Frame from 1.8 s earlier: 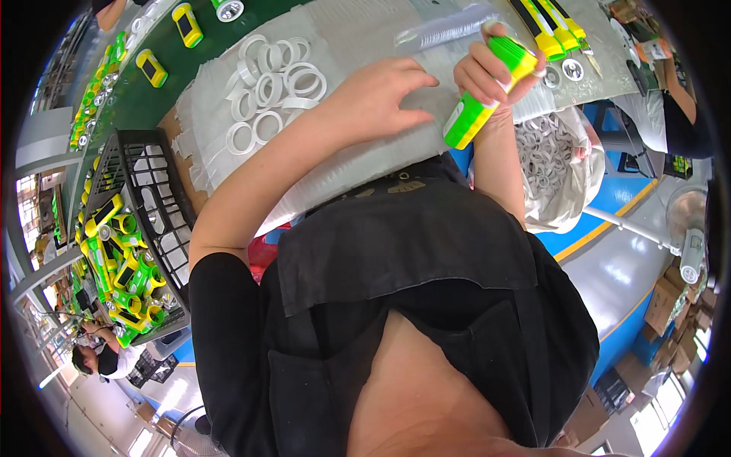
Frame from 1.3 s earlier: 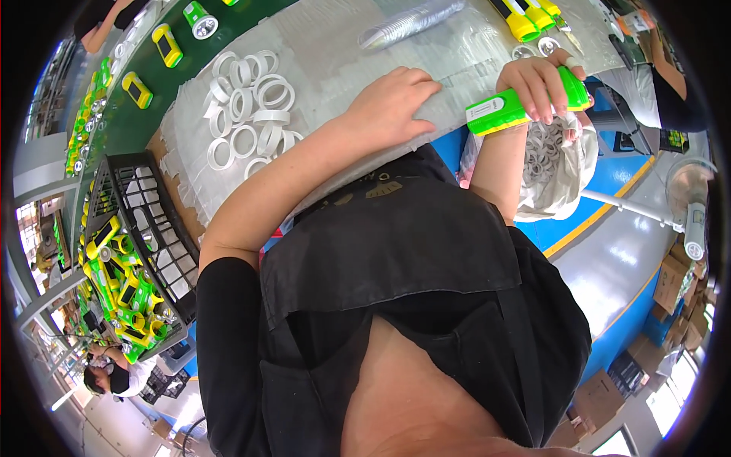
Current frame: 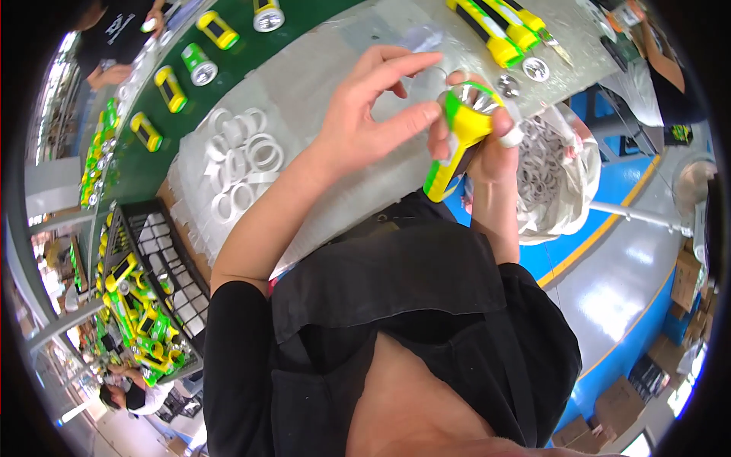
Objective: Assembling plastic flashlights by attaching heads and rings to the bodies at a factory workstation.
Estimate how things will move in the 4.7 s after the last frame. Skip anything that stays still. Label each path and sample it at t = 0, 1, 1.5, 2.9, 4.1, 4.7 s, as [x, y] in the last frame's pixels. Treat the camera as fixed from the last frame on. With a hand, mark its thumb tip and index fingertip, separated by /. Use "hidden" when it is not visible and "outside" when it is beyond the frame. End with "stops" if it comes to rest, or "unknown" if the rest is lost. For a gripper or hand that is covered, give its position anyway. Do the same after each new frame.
yellow and green flashlight: [460, 139] [286, 207] [263, 153] [274, 162] [265, 229] [173, 80]
white plastic ring: hidden hidden [226, 161] [264, 118] [211, 207] [181, 91]
clear plastic lens: [429, 83] [308, 98] [259, 111] [278, 106] [248, 170] hidden
left hand: [431, 114]/[440, 66] [260, 163]/[280, 132] [226, 151]/[216, 130] [306, 132]/[276, 107] [254, 185]/[236, 157] [186, 92]/[177, 88]
right hand: [512, 114]/[447, 75] [280, 152]/[269, 138] [258, 122]/[244, 104] [294, 118]/[273, 90] [311, 234]/[304, 212] [505, 44]/[523, 30]

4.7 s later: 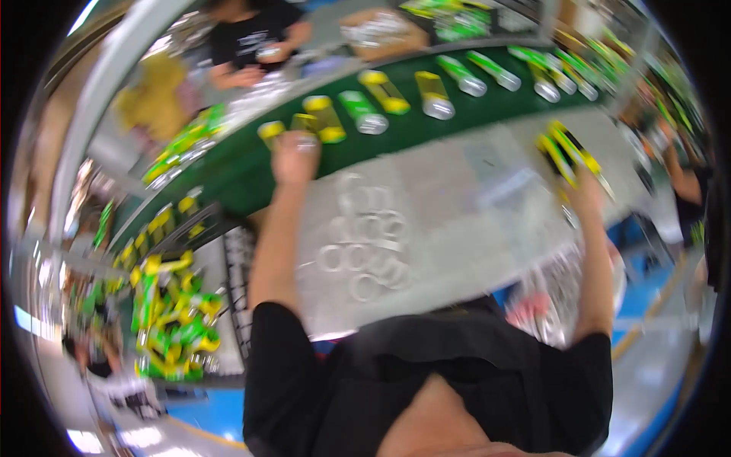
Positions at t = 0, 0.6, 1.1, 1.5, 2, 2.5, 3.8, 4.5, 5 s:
yellow and green flashlight: [556, 160] [480, 193] [454, 242] [438, 287] [442, 274] [471, 265] [451, 271] [445, 201] [466, 211]
left hand: [308, 146]/[301, 138] [465, 228]/[466, 183] [436, 272]/[428, 256] [429, 225]/[444, 208] [435, 245]/[443, 234] [464, 211]/[471, 193] [431, 243]/[446, 227] [298, 207]/[302, 203] [311, 210]/[313, 212]
right hand: [562, 178]/[575, 165] [508, 201]/[498, 178] [466, 220]/[433, 202] [426, 293]/[401, 275] [430, 262]/[412, 242] [479, 230]/[465, 215] [439, 239]/[425, 229] [429, 206]/[423, 173] [447, 211]/[439, 177]

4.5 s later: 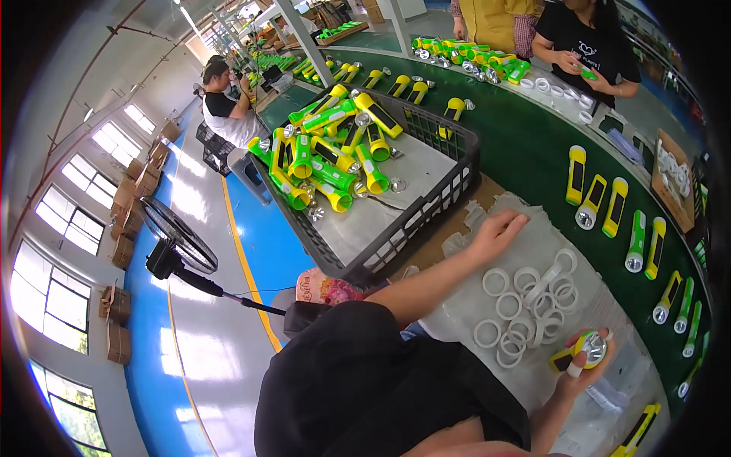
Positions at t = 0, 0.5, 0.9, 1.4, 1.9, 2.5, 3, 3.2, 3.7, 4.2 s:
yellow and green flashlight: [579, 352] [579, 363] [578, 366] [578, 368] [580, 362] [581, 365] [581, 365] [581, 366] [580, 368] [580, 360]
left hand: [523, 220]/[526, 220] [525, 232]/[522, 233] [524, 239]/[523, 237] [524, 243]/[522, 239] unknown
right hand: [581, 354]/[602, 326] [580, 370]/[602, 341] [563, 376]/[590, 344] [548, 389]/[578, 351] [563, 380]/[589, 343] [572, 376]/[601, 339] [572, 381]/[602, 346] [572, 383]/[601, 347] [576, 380]/[601, 345] [582, 365]/[601, 334]

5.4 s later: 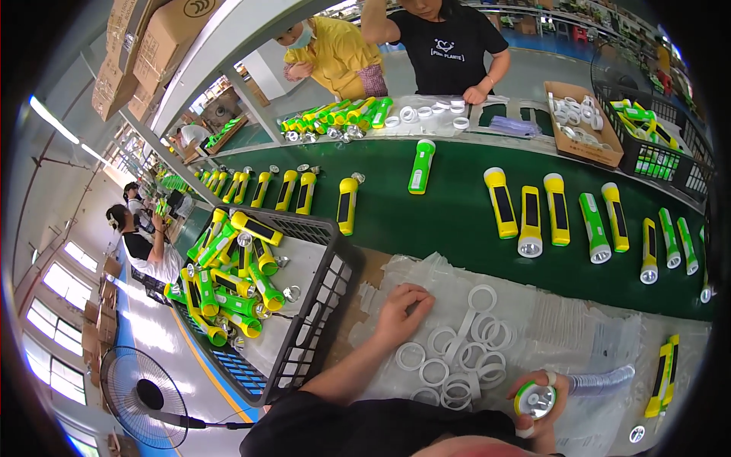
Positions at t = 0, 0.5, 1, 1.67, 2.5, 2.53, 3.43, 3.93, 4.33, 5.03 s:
yellow and green flashlight: [535, 401] [535, 399] [529, 396] [521, 393] [519, 405] [521, 404] [546, 397] [549, 393] [550, 393] [542, 399]

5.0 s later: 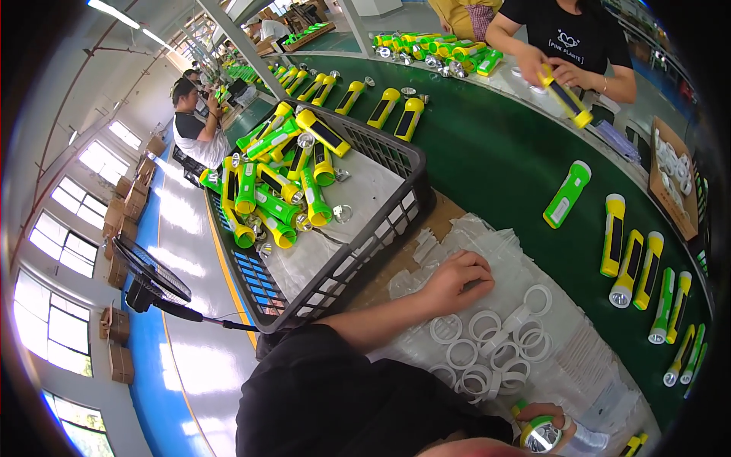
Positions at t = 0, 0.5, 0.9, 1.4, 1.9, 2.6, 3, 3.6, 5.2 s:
yellow and green flashlight: [536, 430] [531, 430] [534, 432] [541, 424] [541, 424] [539, 423] [540, 414] [545, 406] [540, 422]
left hand: [487, 286]/[487, 281] [485, 286]/[486, 281] [482, 284]/[484, 279] [487, 287]/[487, 282] [487, 287]/[489, 282] [488, 281]/[488, 276] [493, 268]/[492, 264] [495, 259]/[495, 253] [533, 398]/[558, 422]
right hand: [528, 446]/[535, 402] [512, 445]/[554, 403] [507, 448]/[550, 411] [557, 411]/[526, 416] [563, 413]/[531, 414] [556, 411]/[532, 406] [534, 427]/[568, 381] [558, 405]/[586, 376] [549, 412]/[575, 393]

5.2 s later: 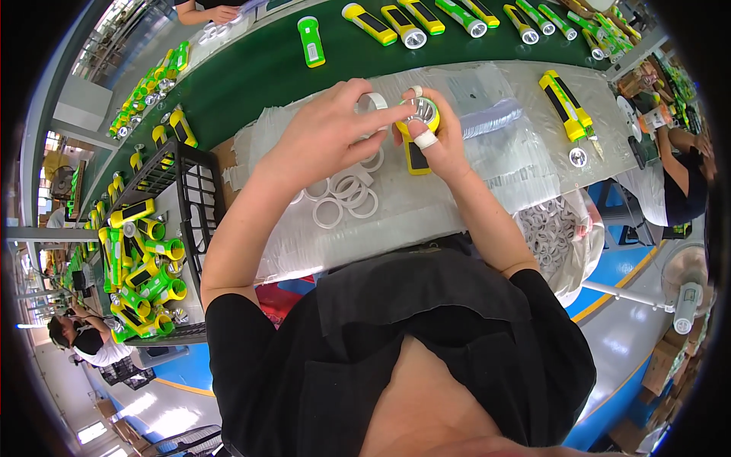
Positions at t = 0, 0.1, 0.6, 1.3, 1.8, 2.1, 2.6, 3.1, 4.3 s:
yellow and green flashlight: [418, 135] [418, 135] [419, 136] [427, 137] [426, 141] [428, 144] [427, 148] [422, 135] [306, 51]
yellow and green flashlight: [561, 107] [561, 107] [561, 107] [561, 107] [561, 107] [561, 107] [561, 107] [561, 107] [541, 100]
white plastic ring: [370, 111] [369, 96] [410, 99] [432, 104] [439, 107] [445, 95] [448, 93] [421, 102] [308, 67]
left hand: [374, 128]/[408, 108] [378, 117]/[401, 90] [415, 131]/[415, 104] [436, 138]/[432, 106] [448, 133]/[435, 104] [455, 129]/[441, 99] [458, 127]/[449, 99] [438, 122]/[419, 94] [471, 111]/[484, 59]
right hand: [406, 121]/[405, 95] [406, 120]/[404, 95] [411, 116]/[408, 89] [446, 119]/[441, 79] [455, 122]/[438, 93] [444, 113]/[467, 95] [442, 107]/[469, 84] [404, 159]/[419, 124] [563, 124]/[569, 98]

